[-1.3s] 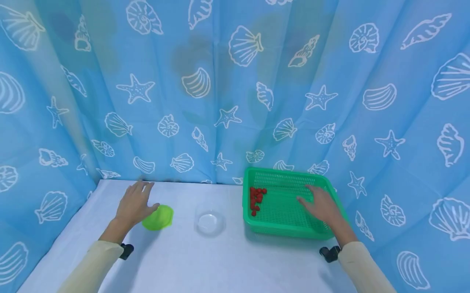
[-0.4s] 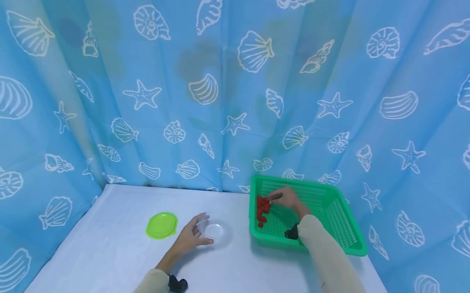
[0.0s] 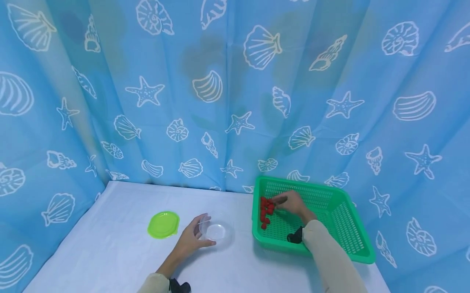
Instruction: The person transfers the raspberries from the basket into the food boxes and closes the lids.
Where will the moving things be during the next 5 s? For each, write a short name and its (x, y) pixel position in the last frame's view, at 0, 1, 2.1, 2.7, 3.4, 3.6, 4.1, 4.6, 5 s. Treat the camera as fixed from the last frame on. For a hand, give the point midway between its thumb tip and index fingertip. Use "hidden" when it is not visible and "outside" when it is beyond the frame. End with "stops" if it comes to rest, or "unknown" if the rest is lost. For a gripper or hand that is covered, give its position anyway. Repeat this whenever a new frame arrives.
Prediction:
red raspberry: hidden (269, 201) (226, 197) (208, 223) (207, 232) stops
right hand: (276, 202) (272, 201) (232, 195) (214, 220) (213, 230) (213, 228) (243, 183) (275, 186) (280, 195)

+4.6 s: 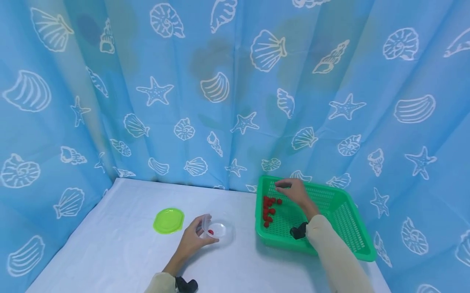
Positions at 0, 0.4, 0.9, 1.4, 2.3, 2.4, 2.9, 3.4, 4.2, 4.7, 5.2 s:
red raspberry: (279, 202) (279, 202) (279, 201) (278, 201) (278, 186) (276, 182) (243, 179) (219, 199) (214, 223) stops
right hand: (277, 185) (283, 194) (282, 197) (281, 198) (279, 185) (277, 181) (246, 178) (222, 198) (217, 220) stops

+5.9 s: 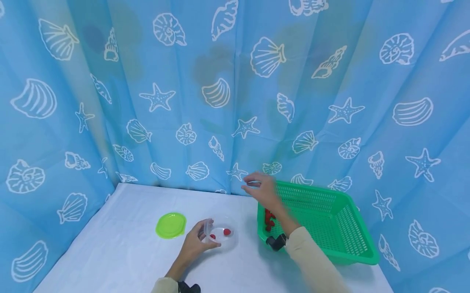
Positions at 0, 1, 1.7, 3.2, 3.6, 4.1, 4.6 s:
red raspberry: hidden (274, 205) (275, 204) (258, 174) (237, 174) (216, 195) (209, 217)
right hand: (246, 182) (276, 197) (277, 202) (262, 174) (240, 174) (220, 194) (213, 215)

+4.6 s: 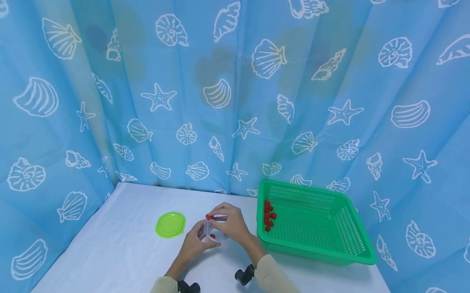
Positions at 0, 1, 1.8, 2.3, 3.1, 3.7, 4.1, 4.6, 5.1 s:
red raspberry: (209, 216) (215, 227) (214, 232) stops
right hand: (213, 214) (216, 227) (224, 196) (262, 175) (273, 198) (268, 199) (268, 199) (270, 196) (273, 191)

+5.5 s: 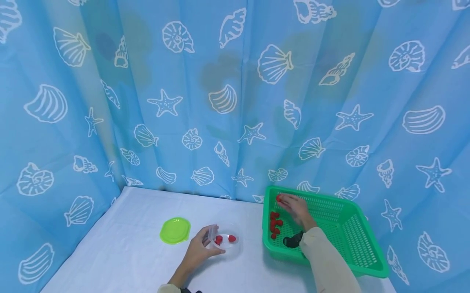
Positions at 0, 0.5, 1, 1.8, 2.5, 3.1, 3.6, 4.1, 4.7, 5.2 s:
red raspberry: (279, 199) (276, 186) (250, 180) (219, 216) (217, 230) stops
right hand: (283, 193) (278, 182) (253, 180) (223, 213) (219, 227) (219, 228) (234, 196) (272, 186) (279, 208) (278, 211)

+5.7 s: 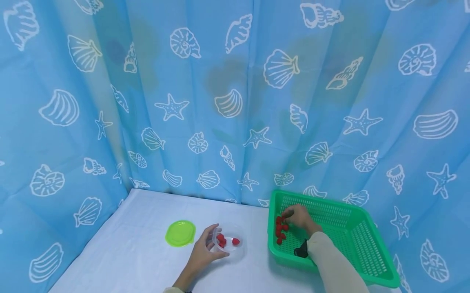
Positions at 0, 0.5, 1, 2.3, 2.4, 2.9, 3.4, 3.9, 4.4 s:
red raspberry: (283, 219) (281, 194) (261, 187) (228, 237) (228, 237) (228, 241) (234, 249) stops
right hand: (285, 215) (281, 192) (263, 186) (231, 233) (230, 235) (228, 239) (230, 228) (270, 192) (287, 214)

